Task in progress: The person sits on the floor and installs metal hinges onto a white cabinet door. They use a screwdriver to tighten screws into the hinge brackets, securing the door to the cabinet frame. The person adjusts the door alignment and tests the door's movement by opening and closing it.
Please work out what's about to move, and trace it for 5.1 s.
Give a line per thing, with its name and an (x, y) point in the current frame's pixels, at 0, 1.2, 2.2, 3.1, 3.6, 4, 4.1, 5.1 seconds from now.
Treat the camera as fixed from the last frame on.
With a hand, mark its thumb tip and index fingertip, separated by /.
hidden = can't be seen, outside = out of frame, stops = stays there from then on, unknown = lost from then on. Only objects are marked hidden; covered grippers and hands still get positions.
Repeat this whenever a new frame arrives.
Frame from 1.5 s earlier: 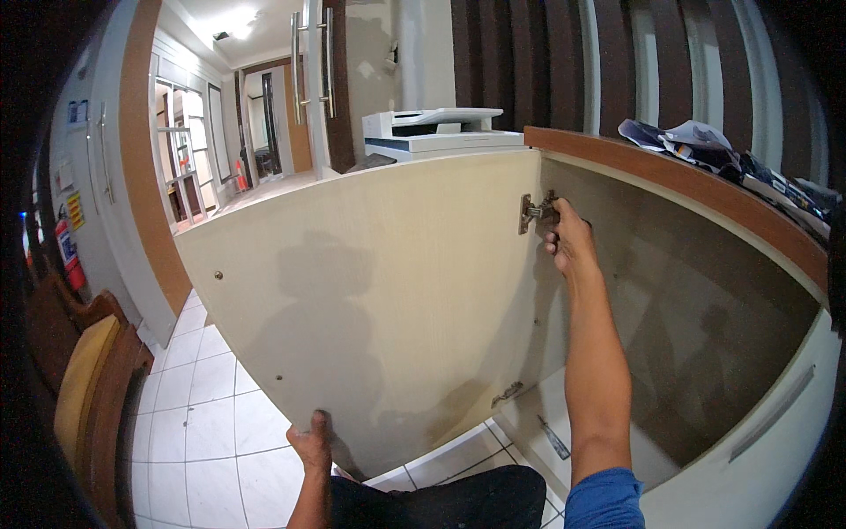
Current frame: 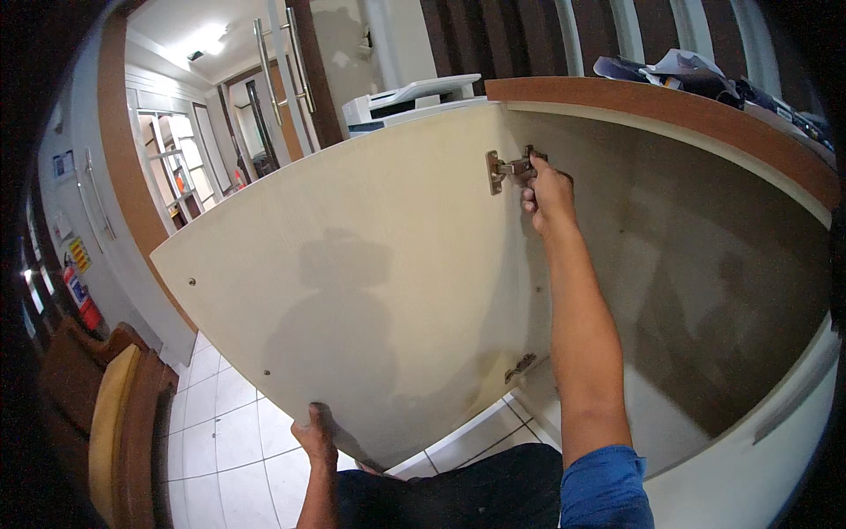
left hand: (314, 406)/(317, 406) (310, 399)/(313, 399) (298, 393)/(307, 394) (296, 391)/(296, 389) stops
right hand: (535, 158)/(529, 174) (502, 175)/(533, 165) (519, 175)/(537, 160) (533, 178)/(541, 165) (533, 165)/(527, 182) (529, 164)/(525, 180) stops

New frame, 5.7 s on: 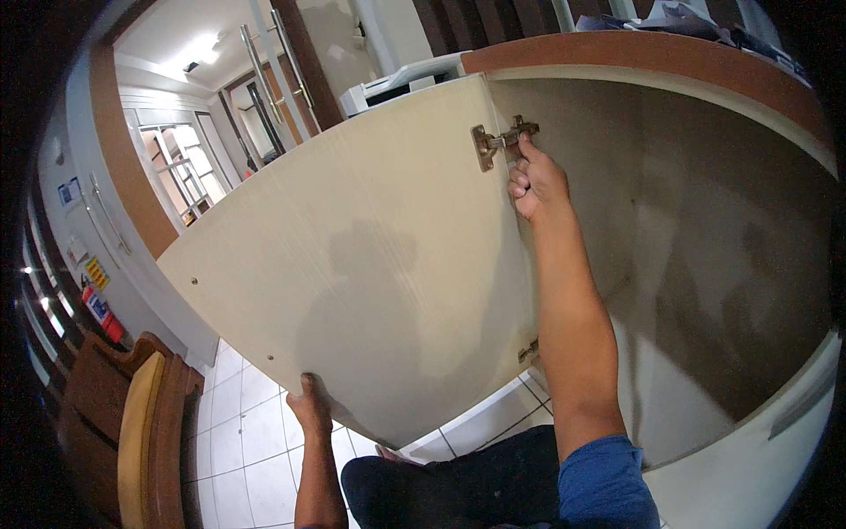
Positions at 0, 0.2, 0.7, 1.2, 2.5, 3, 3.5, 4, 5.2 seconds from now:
right hand: (523, 137)/(522, 151) (530, 140)/(534, 147) (527, 137)/(531, 138) (612, 337)/(623, 334) (515, 148)/(526, 138) (510, 149)/(530, 135) (517, 148)/(536, 133) (513, 147)/(526, 134) (506, 147)/(529, 134)

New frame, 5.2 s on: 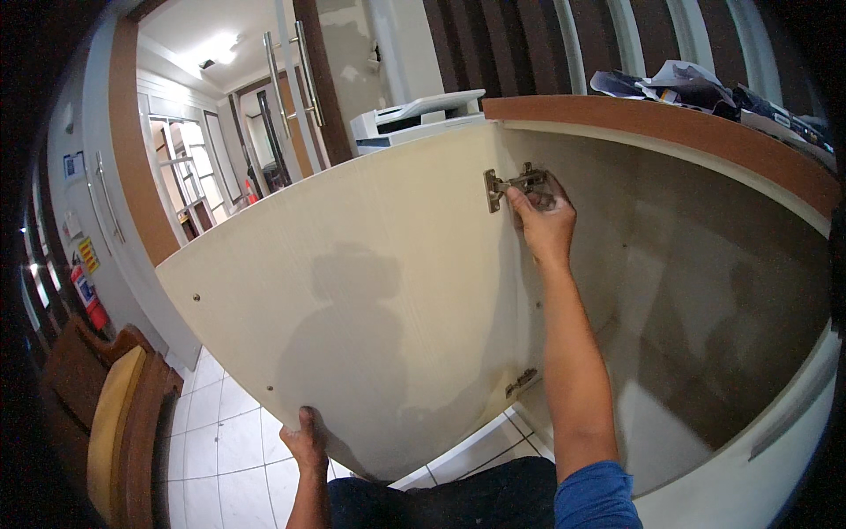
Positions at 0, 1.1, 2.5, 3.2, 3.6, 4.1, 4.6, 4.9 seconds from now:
left hand: (304, 409)/(308, 410) (301, 400)/(307, 404) (301, 400)/(304, 401) (299, 404)/(304, 406) (297, 403)/(301, 404) (298, 405)/(303, 404) (304, 407)/(306, 407) (300, 392)/(305, 390)
right hand: (513, 192)/(535, 180) (511, 191)/(531, 185) (515, 196)/(535, 183) (513, 194)/(531, 186) (512, 193)/(539, 179) (512, 193)/(538, 180) (533, 188)/(543, 177) (541, 179)/(541, 181)

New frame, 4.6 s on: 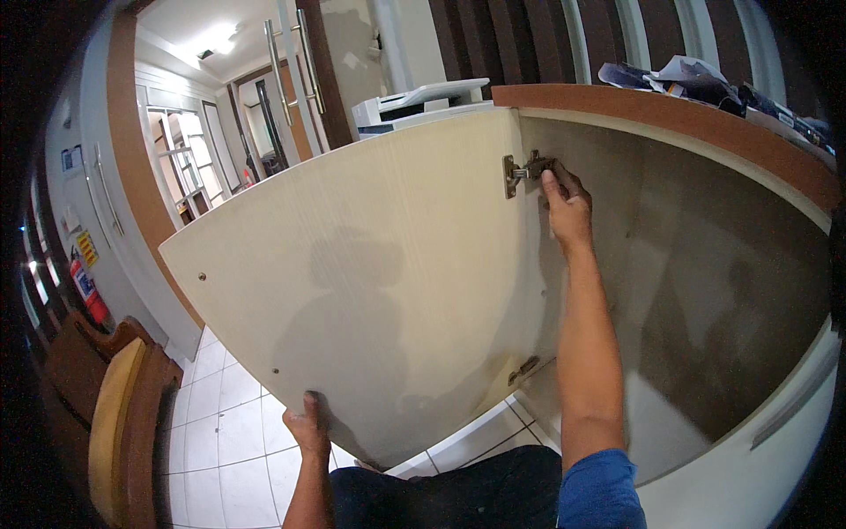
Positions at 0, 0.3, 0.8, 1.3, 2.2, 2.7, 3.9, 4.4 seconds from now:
small dark screwdriver: hidden hidden (558, 192) (553, 188) (607, 224) (634, 245) (591, 259) (565, 172)
left hand: (311, 394)/(312, 395) (306, 379)/(310, 377) (306, 395)/(306, 389) (316, 398)/(310, 391) (315, 399)/(312, 396) (304, 398)/(301, 395) stops
right hand: (542, 175)/(551, 165) (549, 166)/(549, 169) (555, 163)/(547, 167) (555, 162)/(549, 165) (541, 182)/(539, 164) (623, 236)/(632, 221) (580, 257)/(583, 249) (550, 167)/(552, 159)

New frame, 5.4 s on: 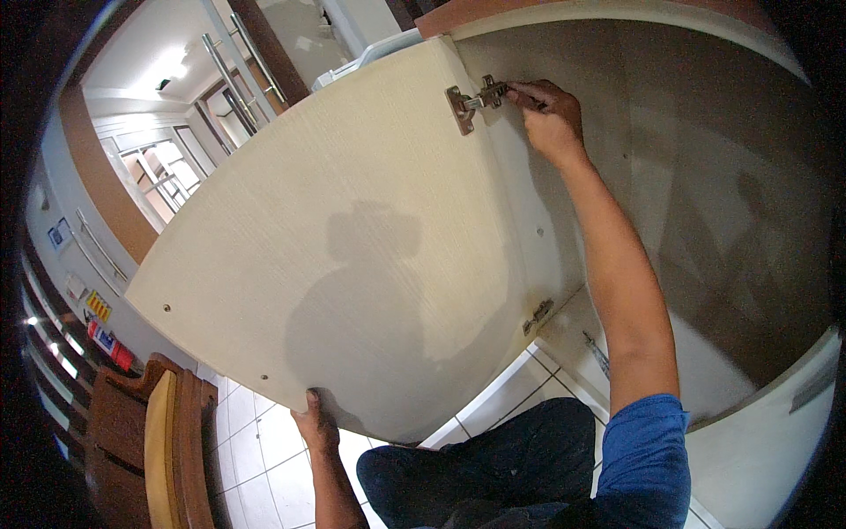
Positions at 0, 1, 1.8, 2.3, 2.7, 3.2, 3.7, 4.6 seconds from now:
white cabinet door: (352, 242) (351, 246) (349, 247) (348, 248) (349, 247) (346, 262) (342, 257) (342, 251)

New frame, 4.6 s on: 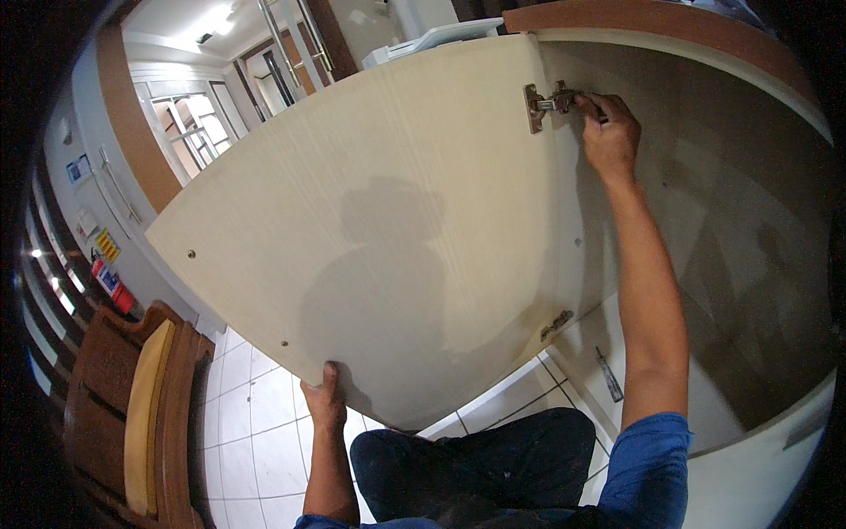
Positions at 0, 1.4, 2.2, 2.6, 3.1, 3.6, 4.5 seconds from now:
long clear-handled screwdriver: (609, 377) (609, 377) (608, 371) (645, 283) (658, 163) (660, 145) (658, 138)
right hand: (583, 102)/(587, 96) (583, 100)/(588, 95) (604, 380)/(621, 370) (635, 289)/(647, 278) (658, 165)/(668, 157) (662, 142)/(670, 134) (660, 136)/(667, 124)

